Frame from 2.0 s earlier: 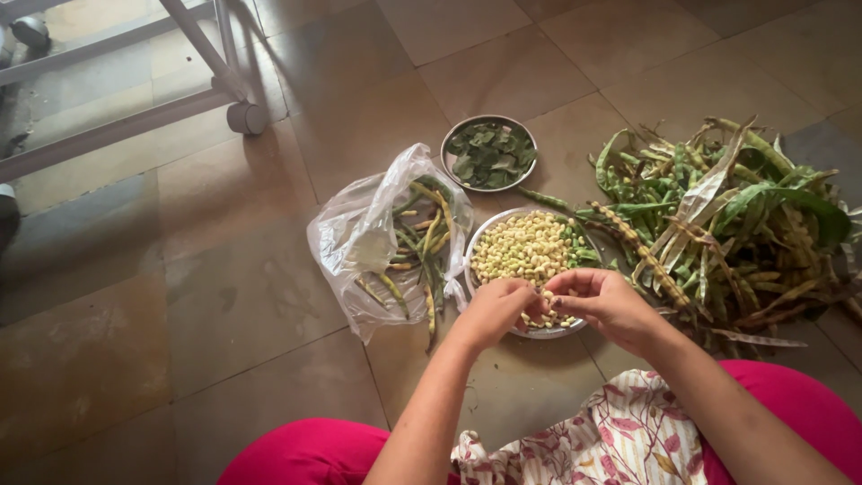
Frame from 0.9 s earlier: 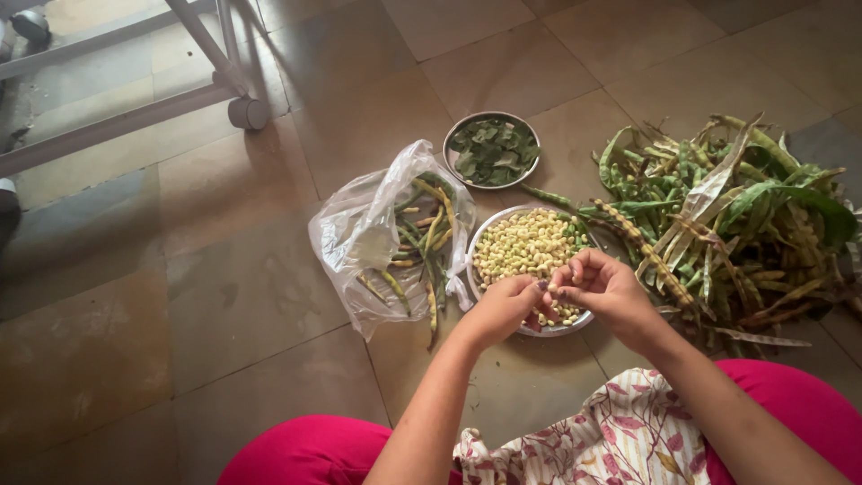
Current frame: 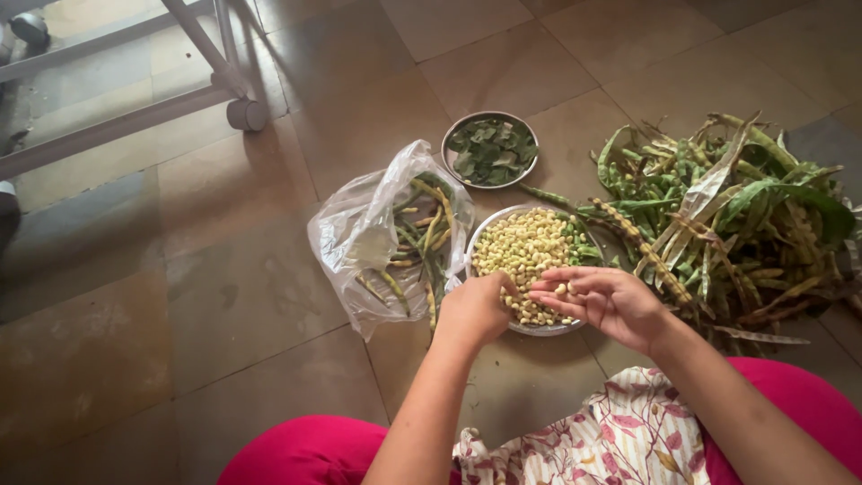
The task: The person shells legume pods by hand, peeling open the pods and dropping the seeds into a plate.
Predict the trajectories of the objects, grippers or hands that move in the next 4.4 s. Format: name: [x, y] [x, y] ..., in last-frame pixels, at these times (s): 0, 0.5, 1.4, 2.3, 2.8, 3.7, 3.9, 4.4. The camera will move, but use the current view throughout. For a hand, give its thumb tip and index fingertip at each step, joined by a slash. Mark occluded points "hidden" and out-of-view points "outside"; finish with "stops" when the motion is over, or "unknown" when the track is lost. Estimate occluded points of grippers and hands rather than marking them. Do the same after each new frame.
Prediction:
yellow-brown bean pod: [432, 309] [432, 309] [432, 309] [419, 292] [520, 302] [541, 307] stops
left hand: [504, 310]/[507, 298] [540, 300]/[539, 287] [529, 289]/[515, 300] [428, 301]/[418, 299] [519, 302]/[506, 302] [541, 299]/[539, 293] stops
right hand: [578, 284]/[548, 277] [566, 290]/[535, 272] [569, 275]/[543, 283] [574, 287]/[557, 272] [549, 292]/[540, 283] stops

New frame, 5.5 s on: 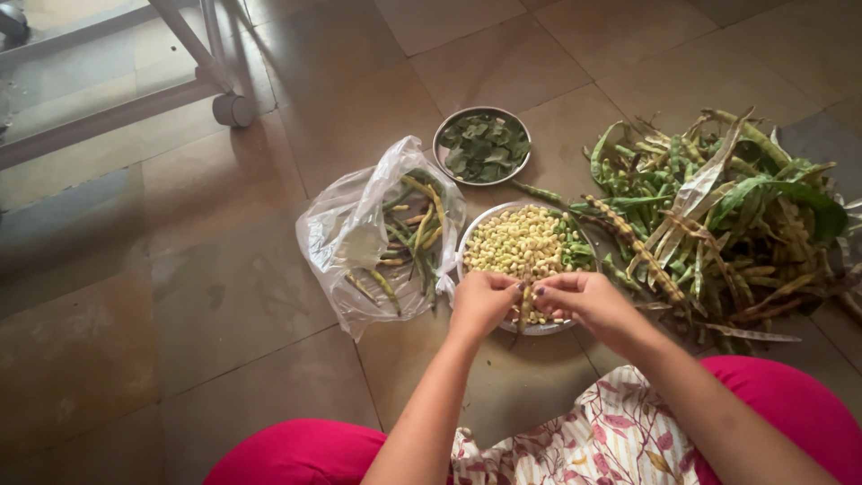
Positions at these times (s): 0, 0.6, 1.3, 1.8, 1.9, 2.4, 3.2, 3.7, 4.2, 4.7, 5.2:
yellow-brown bean pod: [524, 303] [531, 298] [530, 295] [527, 291] [527, 291] [526, 293] [537, 293] [537, 295] [535, 290] [499, 265] [465, 259]
left hand: [521, 287]/[522, 287] [522, 281]/[522, 280] [519, 278]/[513, 269] [527, 289]/[529, 268] [527, 288]/[529, 266] [520, 292]/[527, 268] [536, 293]/[531, 278] [529, 299]/[515, 266] [527, 300]/[515, 267] [501, 272]/[486, 248] [475, 272]/[462, 253]
right hand: [546, 293]/[538, 293] [540, 301]/[534, 302] [543, 295]/[535, 289] [544, 302]/[533, 280] [546, 301]/[534, 277] [546, 303]/[533, 277] [543, 293]/[540, 282] [537, 295]/[536, 276] [547, 284]/[544, 279] [560, 263]/[549, 237] [546, 375]/[544, 369]

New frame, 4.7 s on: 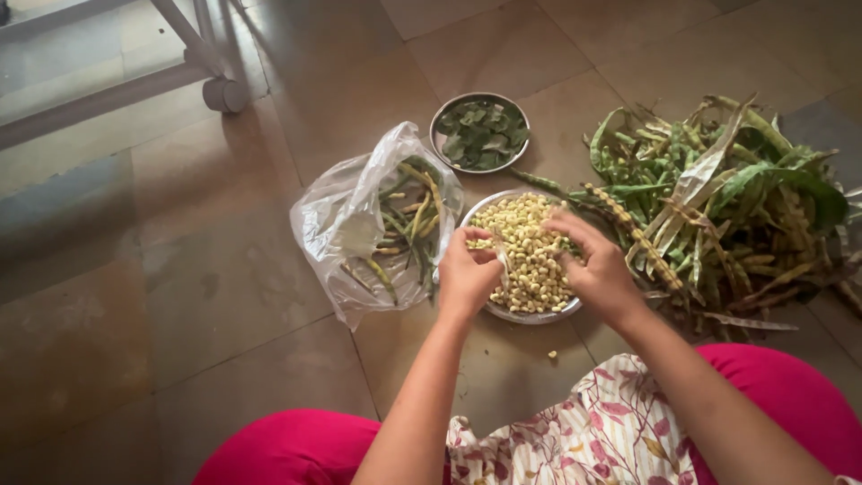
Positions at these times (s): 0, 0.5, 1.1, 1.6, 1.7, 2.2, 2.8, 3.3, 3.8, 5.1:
yellow-brown bean pod: [496, 253] [462, 247] [536, 264] [686, 206] stops
long yellow-green bean pod: [380, 273] [380, 273] [380, 273] [367, 272] [359, 274] [421, 272] [518, 269] [545, 297] [528, 314] [520, 320]
left hand: [498, 261]/[483, 237] [472, 261]/[459, 242] [527, 273]/[514, 246] [394, 281]/[379, 279] [393, 281]/[372, 283] [367, 272]/[361, 277] [477, 278]/[471, 271] [519, 318]/[526, 316] [534, 324]/[528, 331] [519, 321]/[520, 313]
right hand: [556, 251]/[546, 225] [543, 363]/[541, 357] [550, 287]/[538, 275] [600, 263]/[593, 247] [591, 264]/[584, 253] [582, 266]/[573, 258] [580, 247]/[561, 247] [570, 249]/[560, 241] [558, 268]/[547, 256] [552, 274]/[545, 271]

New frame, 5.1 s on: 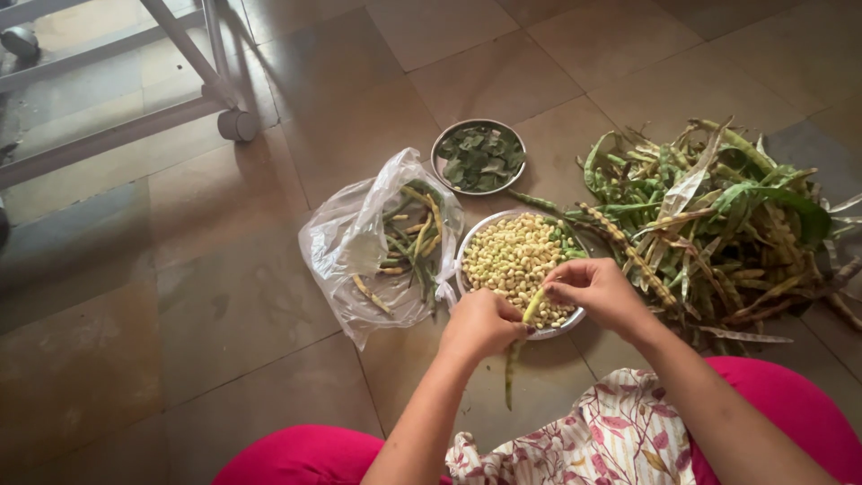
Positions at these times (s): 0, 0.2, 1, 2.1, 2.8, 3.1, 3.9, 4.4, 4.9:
long yellow-green bean pod: [521, 331] [519, 333] [524, 331] [532, 312] [529, 297] [532, 303] [518, 299] [509, 290] [507, 287]
left hand: [521, 333]/[522, 325] [523, 338]/[523, 323] [528, 330]/[532, 331] [510, 336]/[533, 325] [525, 305]/[532, 306] [526, 310]/[534, 317] [512, 308]/[519, 314] [498, 303]/[500, 299] [499, 295]/[504, 299]
right hand: [552, 287]/[546, 284] [556, 285]/[549, 286] [548, 294]/[541, 289] [556, 288]/[545, 292] [553, 293]/[543, 290] [547, 297]/[546, 299] [539, 296]/[526, 293] [551, 299]/[527, 289] [551, 299]/[535, 284]

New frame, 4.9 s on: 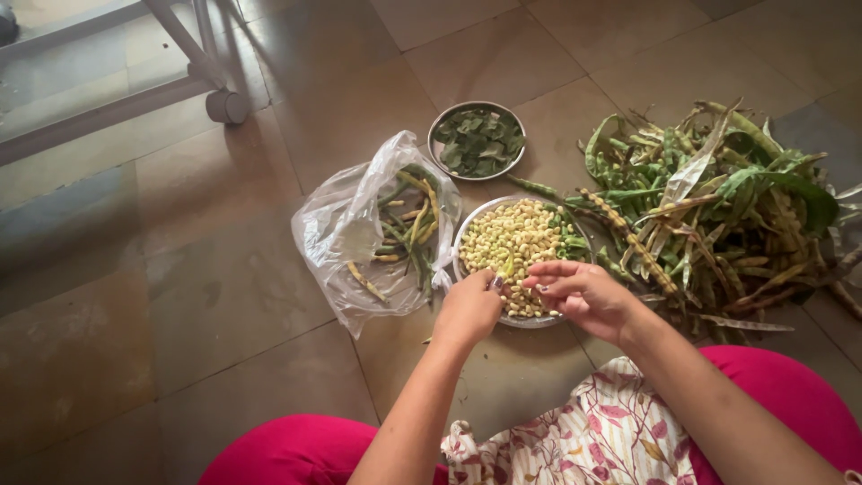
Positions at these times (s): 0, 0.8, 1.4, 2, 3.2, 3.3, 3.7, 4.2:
long yellow-green bean pod: [504, 276] [505, 274] [513, 277] [515, 276] [525, 287] [524, 284] stops
left hand: [496, 285]/[501, 288] [497, 286]/[504, 291] [509, 294]/[515, 291] [509, 288]/[515, 280] [520, 296]/[521, 293] [517, 293]/[514, 294] [519, 293]/[516, 305] [507, 297]/[516, 288]
right hand: [549, 289]/[532, 273] [557, 264]/[551, 252] [569, 246]/[563, 237] [546, 273]/[543, 265] [541, 273]/[530, 274] [540, 275]/[531, 278] [538, 278]/[533, 270] [533, 280]/[529, 272]

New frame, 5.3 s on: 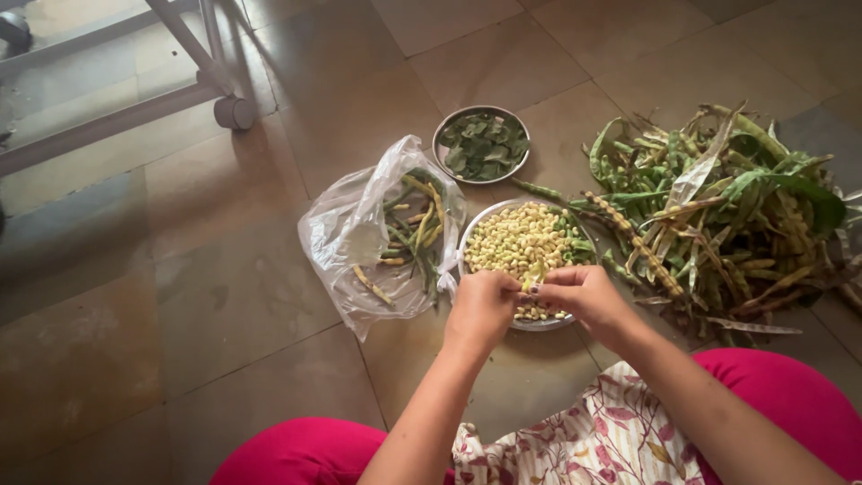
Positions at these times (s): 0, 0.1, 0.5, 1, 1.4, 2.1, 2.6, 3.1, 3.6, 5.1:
long yellow-green bean pod: [528, 287] [529, 287] [532, 288] [529, 289] [527, 291] [527, 297] [522, 304] [515, 298] [521, 296] [524, 306]
left hand: [518, 293]/[519, 283] [525, 295]/[522, 284] [522, 292]/[524, 283] [512, 290]/[521, 288] [512, 290]/[516, 290] [517, 283]/[514, 286] [511, 283]/[514, 284] [508, 273]/[505, 276] [511, 272]/[512, 271] [510, 289]/[513, 263]
right hand: [540, 290]/[537, 295] [541, 288]/[540, 295] [542, 285]/[544, 293] [543, 282]/[543, 296] [540, 282]/[538, 293] [535, 288]/[527, 290] [531, 297]/[522, 290] [556, 273]/[539, 261] [529, 296]/[525, 297] [524, 301]/[525, 292]

